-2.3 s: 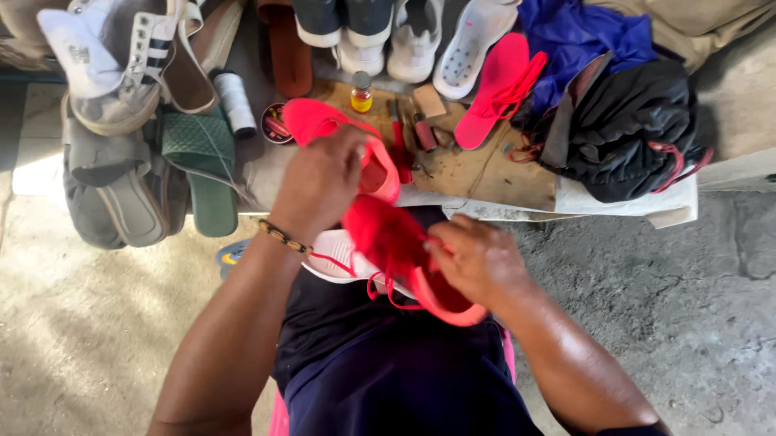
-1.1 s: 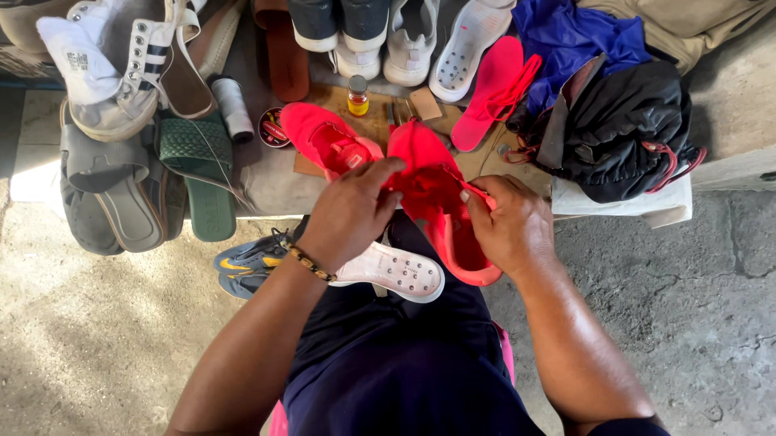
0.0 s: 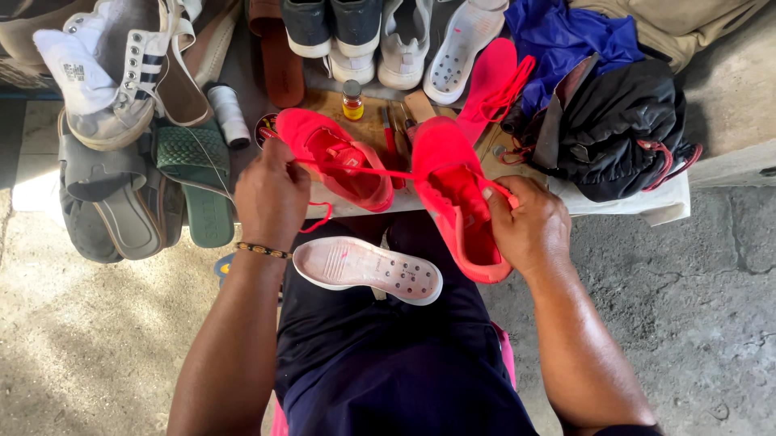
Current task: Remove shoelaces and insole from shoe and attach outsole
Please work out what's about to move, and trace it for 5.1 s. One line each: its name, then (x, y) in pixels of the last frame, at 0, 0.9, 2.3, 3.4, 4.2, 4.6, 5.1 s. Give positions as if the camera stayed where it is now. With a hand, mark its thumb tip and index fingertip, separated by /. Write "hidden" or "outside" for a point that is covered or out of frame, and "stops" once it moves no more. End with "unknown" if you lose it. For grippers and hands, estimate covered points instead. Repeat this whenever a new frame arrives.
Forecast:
red sneaker upper: (460, 199) (466, 194) (454, 223) (425, 208) (418, 204) (426, 194) (409, 171)
red shoelace: (352, 171) (354, 154) (512, 78) stops
left hand: (293, 168)/(285, 163) (283, 147)/(286, 145) (440, 104)/(446, 97) (393, 169)/(398, 145) (417, 218)/(432, 212) (415, 223)/(429, 220) (420, 213)/(429, 206)
right hand: (490, 189)/(495, 185) (497, 183)/(504, 175) (482, 218)/(480, 208) (444, 197)/(444, 192) (446, 197)/(442, 191) (469, 180)/(465, 174) (447, 198)/(455, 167)

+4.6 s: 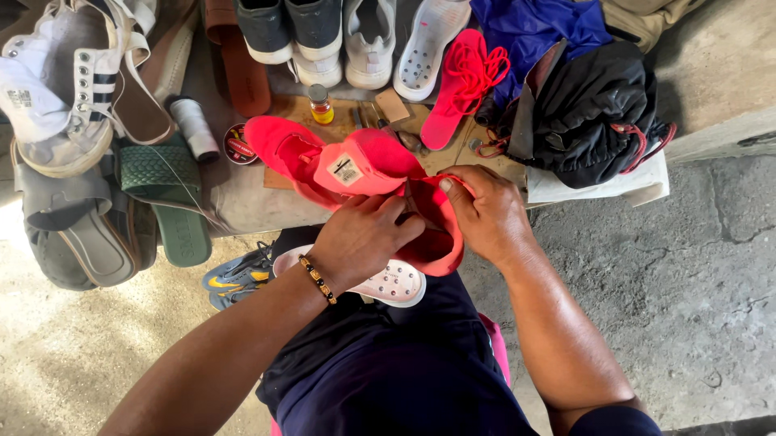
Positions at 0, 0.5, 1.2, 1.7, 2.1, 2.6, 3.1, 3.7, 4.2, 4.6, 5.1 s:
red sneaker upper: (404, 197) (385, 175) (374, 184) (411, 223) (366, 201) (393, 187) (428, 207) (397, 193) (401, 210) (400, 211) (396, 200)
red insole with grey underside: hidden hidden (407, 208) (389, 189) (406, 230) (414, 206) (401, 181) (406, 201) (433, 194) (430, 189) (416, 205)
left hand: (395, 227)/(409, 223) (400, 216)/(409, 208) (398, 229)/(398, 227) (364, 188)/(366, 188) (391, 224)/(394, 212) (391, 212)/(396, 197) (421, 239)/(389, 193) (379, 227)/(359, 171) (377, 239)/(371, 184) (438, 278)/(433, 271) (414, 249)/(418, 247)
right hand: (446, 180)/(442, 174) (425, 200)/(430, 169) (441, 190)/(432, 195) (427, 211)/(425, 191) (430, 248)/(425, 155) (421, 217)/(422, 200) (424, 203)/(426, 179) (410, 281)/(402, 215) (459, 172)/(449, 179) (449, 169)/(446, 165) (392, 206)/(409, 186)

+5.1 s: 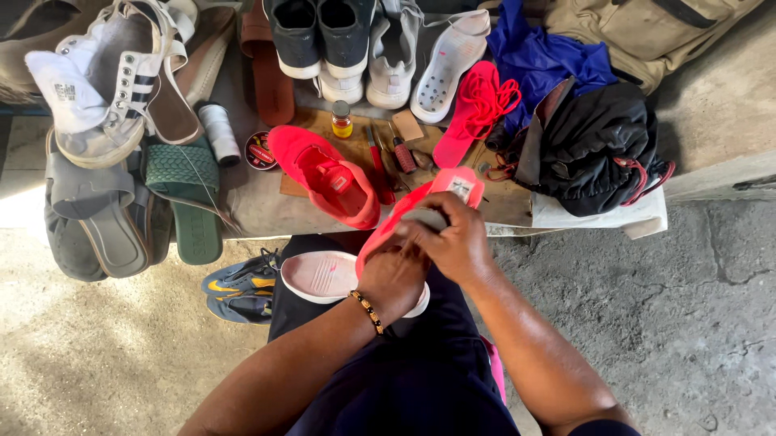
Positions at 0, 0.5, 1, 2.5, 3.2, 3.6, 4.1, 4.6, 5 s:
red sneaker upper: (404, 216) (398, 209) (408, 218) (401, 193) (443, 140) (410, 196) (377, 198) (425, 175) (418, 185)
red insole with grey underside: (424, 220) (419, 234) (461, 162) (499, 84) stops
white rubber outsole: (339, 279) (339, 279) (339, 279) (339, 279) (339, 279) (339, 279) (339, 279) (354, 284) (361, 286)
left hand: (417, 264)/(422, 263) (415, 228)/(421, 221) (408, 257)/(425, 211) (406, 216)/(400, 185) (364, 224)/(365, 198) (371, 205)/(370, 172) (358, 213)/(347, 185) (299, 262)/(278, 249) (298, 264)/(301, 255)
right hand: (401, 220)/(419, 202) (406, 233)/(409, 224) (515, 157)/(495, 159) (406, 237)/(426, 178) (456, 178)/(467, 142) (453, 221)/(421, 227) (402, 278)/(425, 213) (436, 244)/(449, 213) (435, 247)/(447, 225)

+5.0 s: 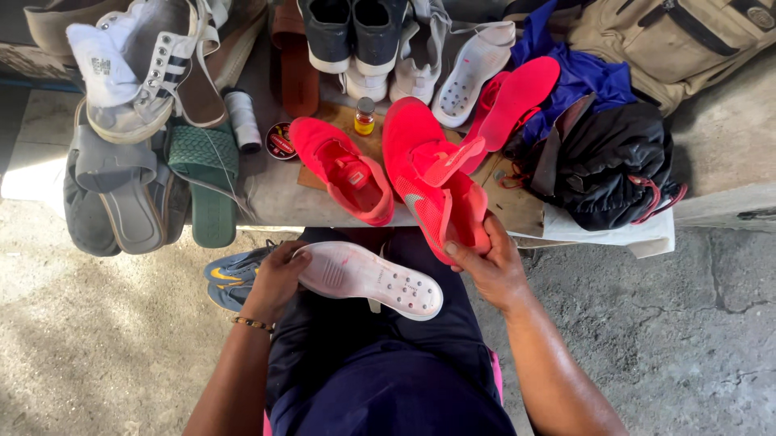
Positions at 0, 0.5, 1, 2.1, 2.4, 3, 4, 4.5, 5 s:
red sneaker upper: (342, 170) (342, 170) (342, 170) (385, 247) (388, 266) (373, 263) stops
red sneaker upper: (435, 182) (509, 83) (480, 100) stops
white rubber outsole: (369, 279) (366, 285) (369, 282) (366, 278) (352, 275) (349, 275) (345, 278) (347, 279) (378, 299)
left hand: (305, 254)/(308, 246) (308, 244)/(318, 240) (321, 243)/(325, 228) (294, 213)/(340, 217) (298, 205)/(350, 208) (301, 207)/(355, 209) (300, 209)/(351, 212) (300, 213)/(353, 214) (352, 234)/(355, 214)
right hand: (446, 245)/(459, 225) (482, 140)/(539, 107) (428, 181)/(448, 142) (423, 306)/(447, 248) (426, 323)/(447, 271) (424, 326)/(444, 277) (418, 326)/(437, 276) (419, 323)/(439, 275) (416, 319)/(433, 271)

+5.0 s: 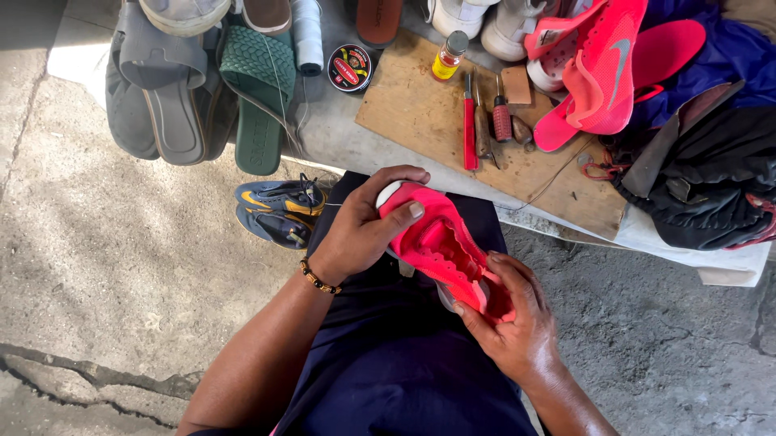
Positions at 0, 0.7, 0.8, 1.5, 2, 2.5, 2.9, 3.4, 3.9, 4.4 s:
red sneaker upper: (445, 249) (442, 226) (441, 233) (442, 260) (445, 266) (459, 278) (450, 254) (440, 251) (439, 247) (423, 236)
white rubber outsole: (427, 276) (439, 257) (442, 264) (488, 258) (480, 257) (499, 272) (490, 245) (483, 240) (484, 237) (468, 239)
left hand: (418, 203)/(425, 179) (358, 189)/(362, 174) (370, 207)/(369, 189) (458, 297)/(456, 230) (463, 300)/(462, 236) (479, 316)/(485, 251) (474, 377)/(485, 293) (418, 270)/(410, 256) (345, 196)/(324, 167) (452, 287)/(443, 304)
right hand: (461, 305)/(494, 261) (558, 276)/(530, 223) (528, 272)/(531, 220) (502, 235)/(476, 208) (497, 238)/(471, 208) (512, 228)/(458, 223) (537, 277)/(487, 223) (541, 288)/(489, 226) (545, 280)/(491, 225) (485, 312)/(473, 226)

